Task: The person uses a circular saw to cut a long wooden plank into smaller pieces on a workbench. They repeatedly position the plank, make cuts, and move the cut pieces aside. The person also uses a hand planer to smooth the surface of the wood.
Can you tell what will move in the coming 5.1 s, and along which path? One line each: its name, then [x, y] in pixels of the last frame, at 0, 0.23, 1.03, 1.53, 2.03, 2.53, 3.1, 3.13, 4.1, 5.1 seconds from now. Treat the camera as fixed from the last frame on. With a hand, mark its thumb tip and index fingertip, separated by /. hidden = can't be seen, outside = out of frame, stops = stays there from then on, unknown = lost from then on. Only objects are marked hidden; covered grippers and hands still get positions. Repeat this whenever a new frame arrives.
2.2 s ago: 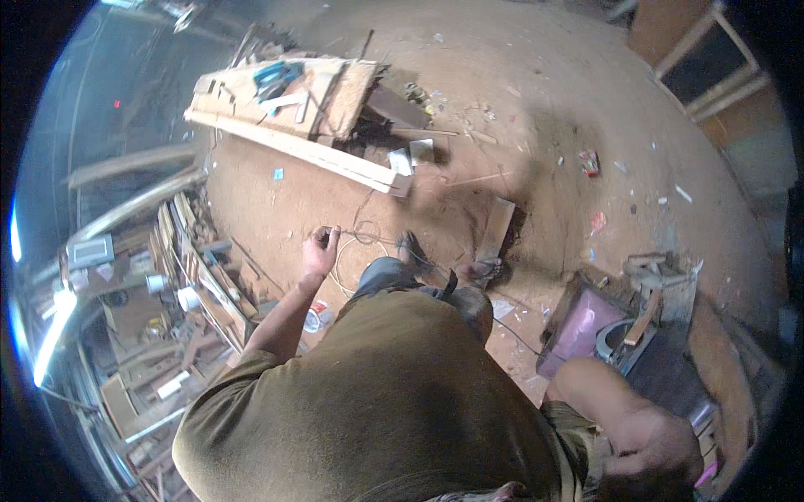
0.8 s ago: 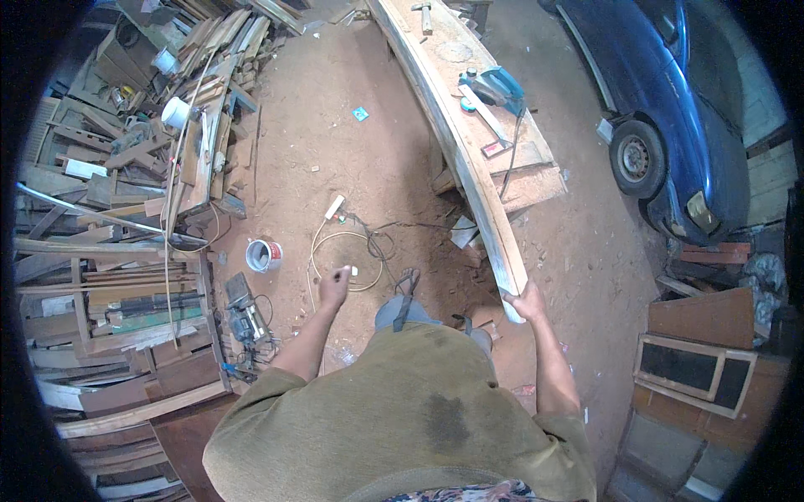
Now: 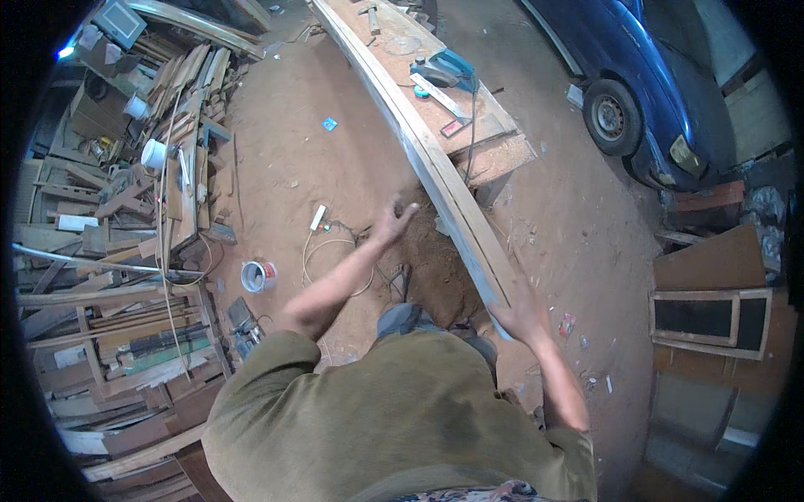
long wooden plank: [430, 163] [440, 168] [437, 199] [426, 211] [428, 227] [395, 207] [477, 204] [483, 214] [552, 217] [370, 130]
left hand: [420, 206]/[404, 197] [413, 158]/[413, 107] [407, 189]/[425, 151] [415, 222]/[421, 231] [361, 163]/[412, 182] [326, 140]/[397, 146] [420, 181]/[453, 206] [438, 189]/[469, 217] [453, 189]/[454, 150] [314, 64]/[347, 62]
right hand: [495, 305]/[515, 286] [534, 383]/[558, 363] [571, 452]/[602, 437] [517, 350]/[543, 324] [475, 371]/[517, 276] [429, 324]/[503, 240] [564, 357]/[613, 308] [592, 373]/[645, 324] unknown

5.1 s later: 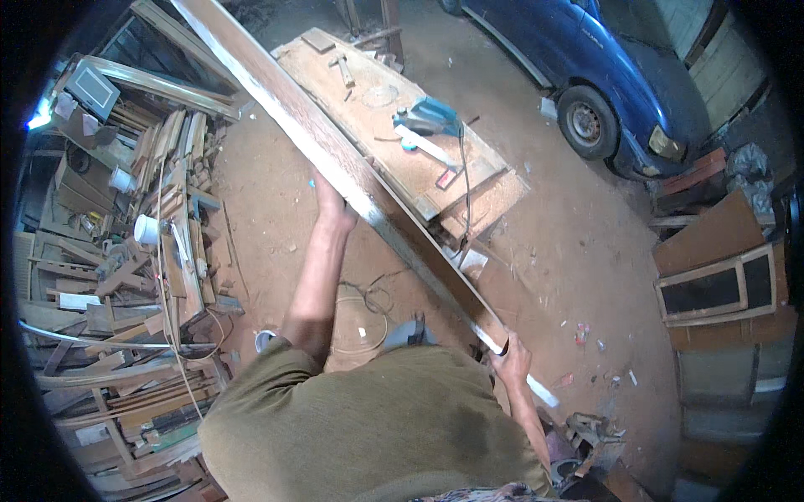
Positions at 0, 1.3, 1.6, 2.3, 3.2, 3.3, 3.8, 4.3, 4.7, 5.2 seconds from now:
long wooden plank: [367, 195] [422, 200] [409, 169] [422, 196] [405, 196] [391, 184] [384, 182] [388, 204] [418, 199] [418, 199]
blue circular saw: [568, 469] [568, 469] [568, 469] [568, 469] [568, 469] [568, 469] [568, 469] [581, 468] [616, 439] [618, 369]
left hand: [309, 146]/[339, 136] [373, 170]/[378, 182] [355, 296]/[355, 304] [347, 285]/[348, 291] [486, 265]/[472, 277] [488, 267]/[479, 278] [497, 266]/[474, 262] [495, 278]/[481, 282] [507, 336]/[498, 341] [555, 345]/[542, 358]
right hand: [492, 353]/[507, 333] [496, 325]/[517, 316] [454, 243]/[471, 231] [508, 302]/[523, 284] [513, 431]/[513, 432] [521, 441]/[522, 441] [511, 477]/[513, 477] [539, 477]/[543, 481] [576, 458]/[582, 459] [571, 424]/[578, 415]

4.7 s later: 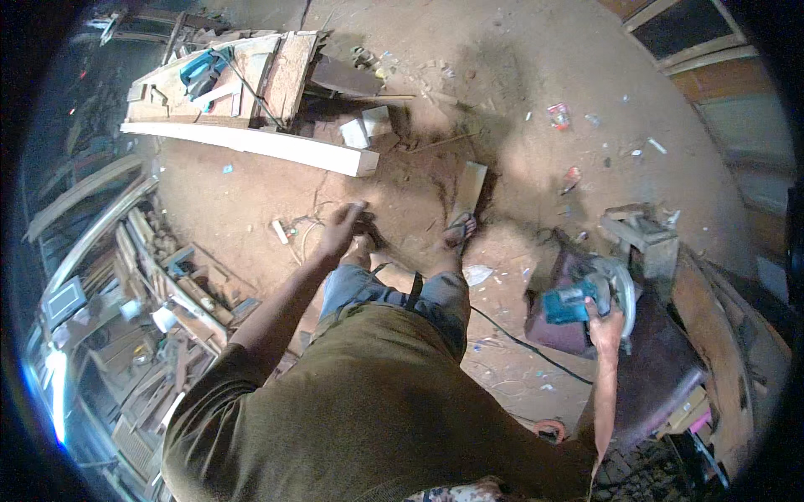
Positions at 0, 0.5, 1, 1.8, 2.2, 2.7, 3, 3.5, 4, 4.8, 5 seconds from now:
blue circular saw: [593, 299] [268, 295] [305, 262] [301, 252] [285, 248] [250, 234] [233, 224] [216, 212] [203, 205] [189, 201] [184, 197]
left hand: [359, 204]/[368, 209] [384, 194]/[393, 213] [378, 204]/[375, 204] [368, 199]/[368, 197] [358, 196]/[358, 196] [340, 192]/[343, 193] [332, 189]/[334, 193] [319, 185]/[322, 189] [303, 178]/[309, 180] [283, 171]/[286, 173] [279, 171]/[282, 173]
right hand: [586, 302]/[601, 296] [438, 321]/[458, 295] [431, 282]/[437, 260] [412, 263]/[418, 246] [397, 260]/[403, 242] [373, 251]/[379, 235] [358, 246]/[365, 228] [336, 236]/[345, 222] [312, 228]/[321, 210] [282, 218]/[287, 203] [277, 215]/[282, 200]

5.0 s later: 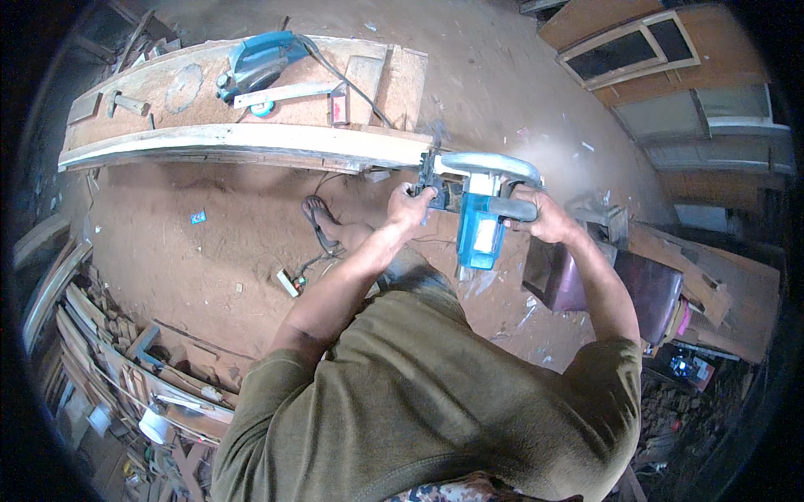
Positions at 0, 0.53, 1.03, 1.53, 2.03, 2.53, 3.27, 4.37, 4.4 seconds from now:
blue circular saw: [481, 202] [458, 200] [432, 198] [407, 194] [385, 193] [362, 187] [321, 185] [266, 183] [264, 183]
left hand: [434, 192]/[425, 195] [410, 188]/[403, 194] [386, 185]/[380, 190] [362, 184]/[356, 187] [343, 182]/[338, 188] [321, 180]/[318, 185] [287, 180]/[283, 187] [240, 179]/[238, 184] [238, 179]/[236, 184]
right hand: [508, 227]/[511, 213] [484, 225]/[489, 211] [455, 223]/[465, 210] [429, 218]/[435, 204] [401, 216]/[409, 201] [375, 212]/[383, 201] [329, 209]/[340, 197] [262, 205]/[275, 190] [262, 204]/[274, 189]

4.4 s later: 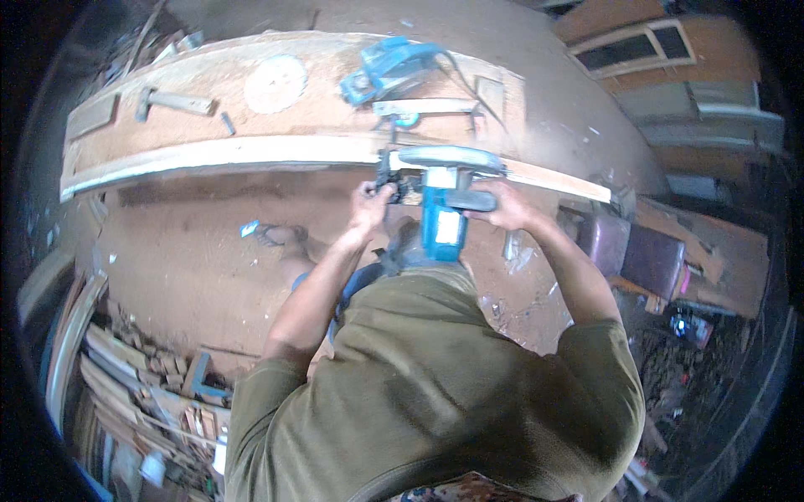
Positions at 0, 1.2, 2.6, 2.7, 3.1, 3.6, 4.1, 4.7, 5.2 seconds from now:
blue circular saw: [443, 195] [383, 189] [310, 186] [312, 185] [295, 182] [275, 182] [253, 182] [232, 183] [214, 184]
left hand: [391, 189]/[382, 192] [336, 184]/[329, 188] [271, 183]/[267, 186] [273, 182]/[272, 186] [262, 178]/[261, 183] [248, 180]/[247, 185] [232, 177]/[231, 183] [211, 180]/[211, 184] [199, 182]/[199, 185]
right hand: [467, 216]/[470, 202] [401, 210]/[405, 197] [320, 209]/[325, 193] [323, 205]/[330, 189] [303, 209]/[312, 193] [276, 205]/[283, 189] [248, 203]/[257, 187] [234, 207]/[236, 189] [211, 205]/[214, 191]

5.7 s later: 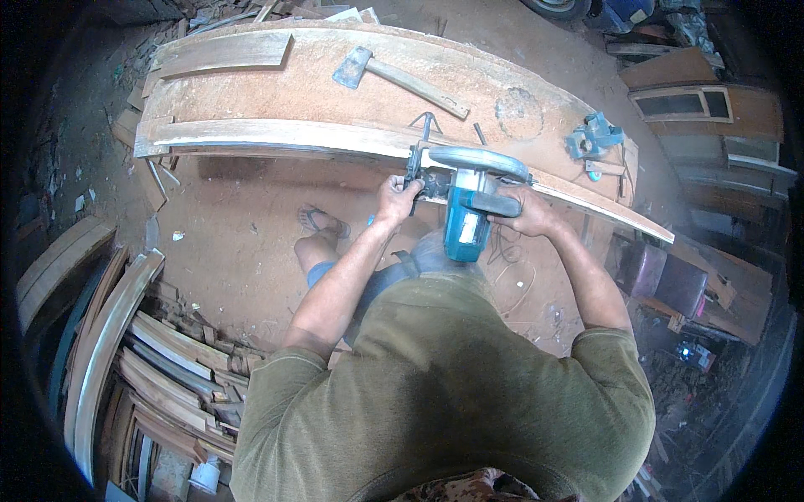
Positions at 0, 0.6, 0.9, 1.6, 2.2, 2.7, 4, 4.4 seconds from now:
blue circular saw: [469, 195] [442, 188] [427, 186] [404, 182] [386, 182] [364, 177] [295, 168] [279, 167]
left hand: [420, 184]/[412, 187] [395, 179]/[388, 181] [380, 177]/[373, 180] [361, 172]/[356, 176] [343, 175]/[336, 179] [324, 168]/[319, 171] [271, 162]/[271, 166] [255, 162]/[256, 166]
right hand: [493, 221]/[499, 211] [463, 216]/[473, 205] [446, 213]/[455, 203] [420, 207]/[426, 195] [400, 208]/[405, 195] [377, 202]/[378, 188] [302, 190]/[310, 178] [281, 190]/[289, 178]

